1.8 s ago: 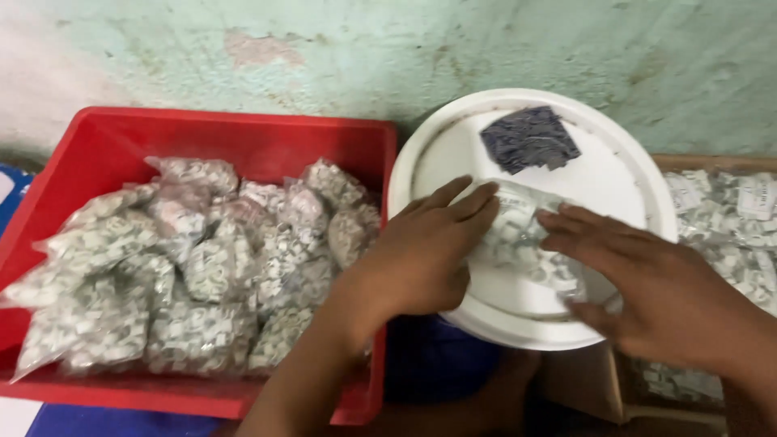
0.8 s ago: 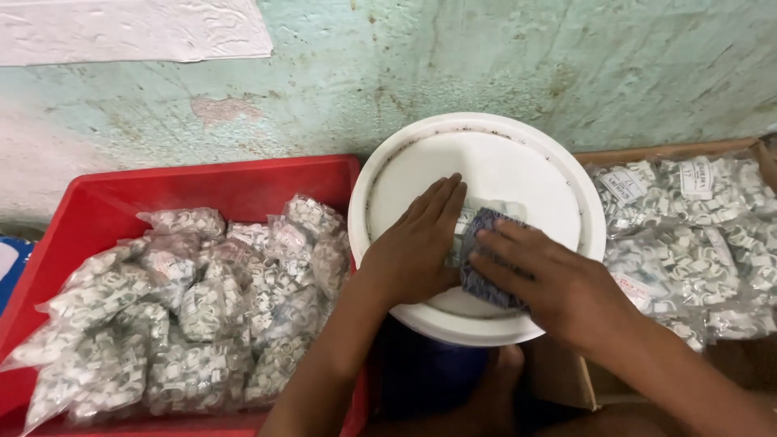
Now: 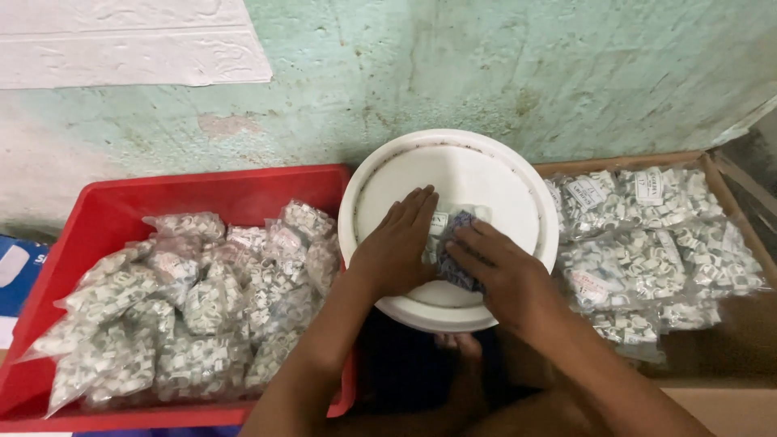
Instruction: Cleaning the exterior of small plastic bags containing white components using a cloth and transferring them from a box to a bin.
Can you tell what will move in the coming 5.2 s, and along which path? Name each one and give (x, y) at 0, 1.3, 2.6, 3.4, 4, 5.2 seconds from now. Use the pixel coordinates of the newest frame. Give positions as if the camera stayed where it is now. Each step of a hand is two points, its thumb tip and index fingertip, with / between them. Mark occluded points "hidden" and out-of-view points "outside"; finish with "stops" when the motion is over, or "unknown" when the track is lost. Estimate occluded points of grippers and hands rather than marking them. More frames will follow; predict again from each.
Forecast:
dark blue patterned cloth: (463, 249) (470, 250) (473, 228) (454, 234) (461, 257) (469, 209)
left hand: (450, 273)/(434, 198) (452, 274)/(431, 196) (455, 273)/(430, 196) (451, 275)/(431, 196) (449, 299)/(433, 196) (458, 269)/(434, 199)
right hand: (490, 274)/(451, 248) (499, 284)/(460, 240) (490, 262)/(472, 212) (476, 260)/(439, 239) (475, 274)/(441, 264) (495, 233)/(462, 194)

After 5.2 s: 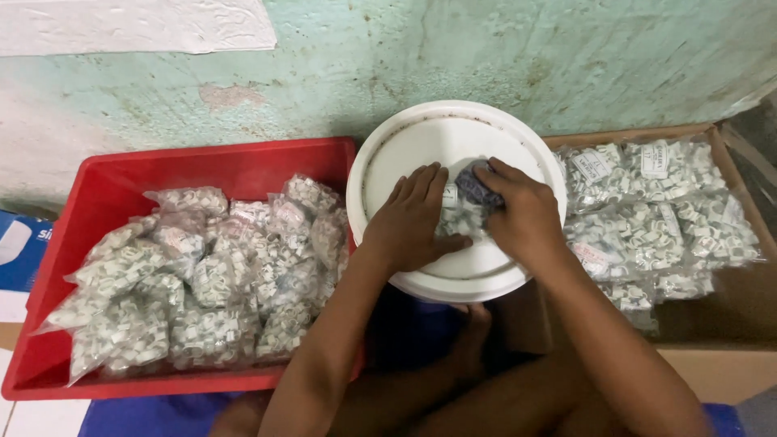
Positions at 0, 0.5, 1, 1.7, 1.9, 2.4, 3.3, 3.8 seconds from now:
dark blue patterned cloth: (478, 183) (473, 222) (498, 213) (461, 184) (464, 213) (466, 183) (471, 204) (465, 184)
left hand: (469, 242)/(445, 173) (466, 242)/(442, 171) (428, 204)/(428, 166) (475, 248)/(434, 169) (467, 253)/(431, 167) (477, 256)/(430, 168) stops
right hand: (505, 207)/(473, 169) (509, 251)/(473, 215) (509, 240)/(493, 210) (486, 202)/(451, 172) (495, 245)/(452, 219) (487, 205)/(462, 169) (495, 235)/(470, 195) (489, 201)/(460, 170)

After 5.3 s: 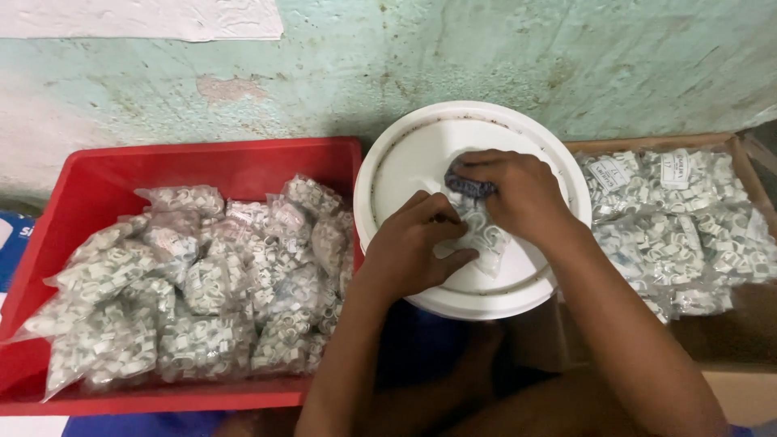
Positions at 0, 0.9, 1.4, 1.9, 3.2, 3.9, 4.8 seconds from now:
clear bag of white clips: (474, 231) (475, 219) (468, 194) (470, 216) (470, 213) (469, 211) (475, 218)
dark blue patterned cloth: (469, 181) (539, 161) (539, 161) (526, 167) (487, 231) (493, 253) (486, 212)
left hand: (471, 250)/(468, 230) (445, 205)/(455, 191) (454, 210)/(401, 144) (458, 213)/(462, 193) (489, 265)/(451, 176) (469, 256)/(446, 175) (485, 270)/(451, 179)
right hand: (502, 192)/(454, 173) (509, 238)/(480, 214) (514, 185)/(502, 182) (554, 188)/(535, 137) (514, 259)/(473, 219) (505, 262)/(466, 251) (509, 224)/(466, 197)

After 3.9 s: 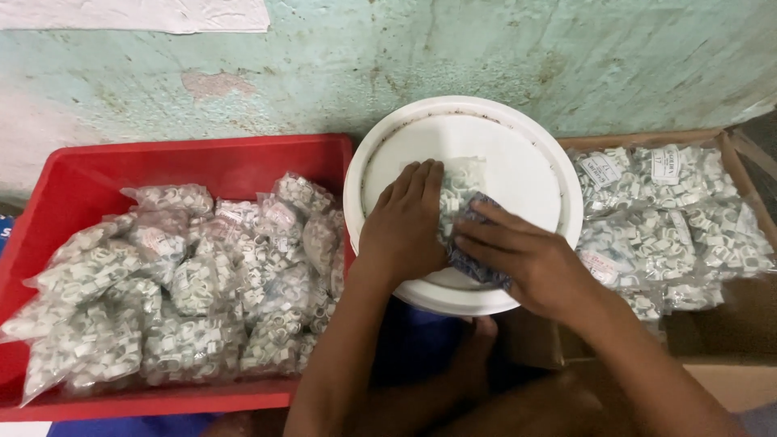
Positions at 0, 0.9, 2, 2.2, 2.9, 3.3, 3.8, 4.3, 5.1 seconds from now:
dark blue patterned cloth: (481, 243) (474, 202) (493, 190) (509, 210) (472, 210) (470, 211) (504, 221) (474, 189) (514, 262)
left hand: (459, 249)/(435, 168) (475, 263)/(440, 171) (475, 221)/(436, 170) (444, 201)/(431, 178) (486, 242)/(433, 181) (491, 245)/(440, 183) (493, 252)/(442, 177) (486, 258)/(450, 178) (479, 225)/(436, 161)
right hand: (495, 254)/(455, 244) (499, 216)/(455, 189) (520, 202)/(482, 173) (540, 235)/(506, 199) (508, 226)/(458, 188) (506, 218)/(464, 189) (539, 248)/(501, 200) (507, 212)/(471, 167) (540, 271)/(490, 240)

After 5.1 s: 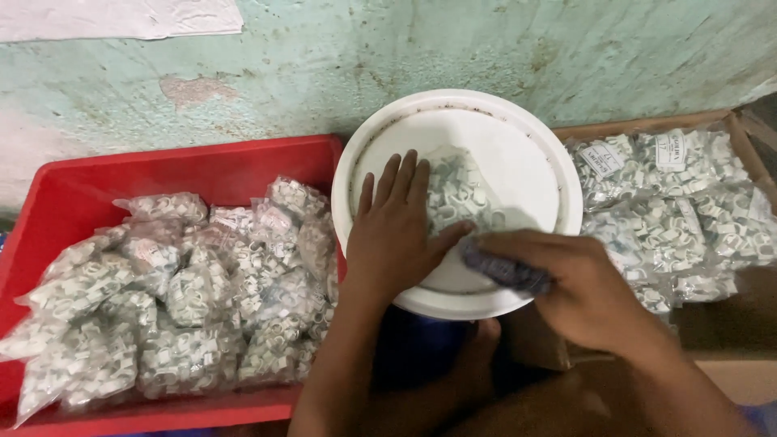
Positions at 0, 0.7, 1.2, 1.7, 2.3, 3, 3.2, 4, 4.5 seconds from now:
clear bag of white clips: (456, 194) (454, 204) (444, 188) (447, 202) (447, 191) (448, 199) (455, 211) (653, 244) (692, 305)
dark blue patterned cloth: (504, 267) (438, 163) (458, 215) (421, 168) (519, 210) (498, 149) stops
left hand: (469, 226)/(422, 160) (476, 248)/(409, 158) (466, 248)/(402, 160) (476, 241)/(398, 164) (482, 242)/(399, 158) (413, 189)/(408, 182) (405, 183)/(411, 166) (642, 239)/(621, 209) (691, 310)/(670, 304)
right hand: (534, 274)/(479, 243) (463, 167)/(423, 160) (495, 233)/(439, 210) (445, 174)/(410, 149) (548, 225)/(492, 194) (472, 278)/(456, 228) (476, 265)/(471, 235) (727, 230)/(712, 231) (742, 302)/(773, 328)

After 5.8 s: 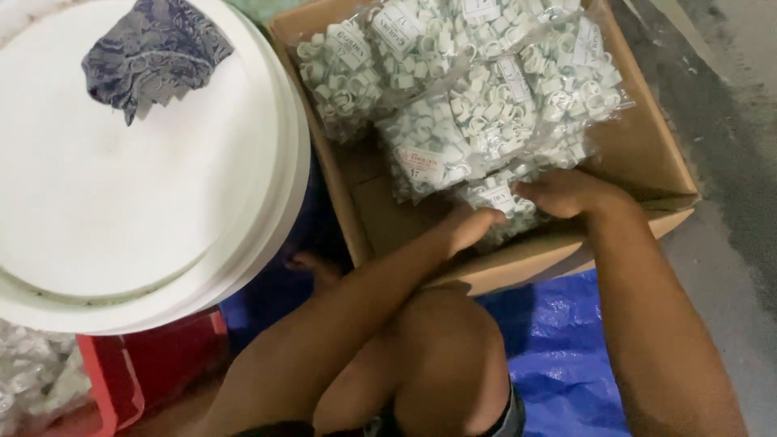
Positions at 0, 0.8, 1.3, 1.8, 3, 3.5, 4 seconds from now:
clear bag of white clips: (503, 204) (497, 206) (487, 216) (487, 216) hidden hidden hidden
left hand: (520, 215)/(482, 204) (501, 227)/(464, 212) (331, 340)/(364, 262) outside outside outside outside
right hand: (506, 186)/(542, 205) (510, 199)/(534, 204) (574, 142)/(583, 138) outside outside outside outside

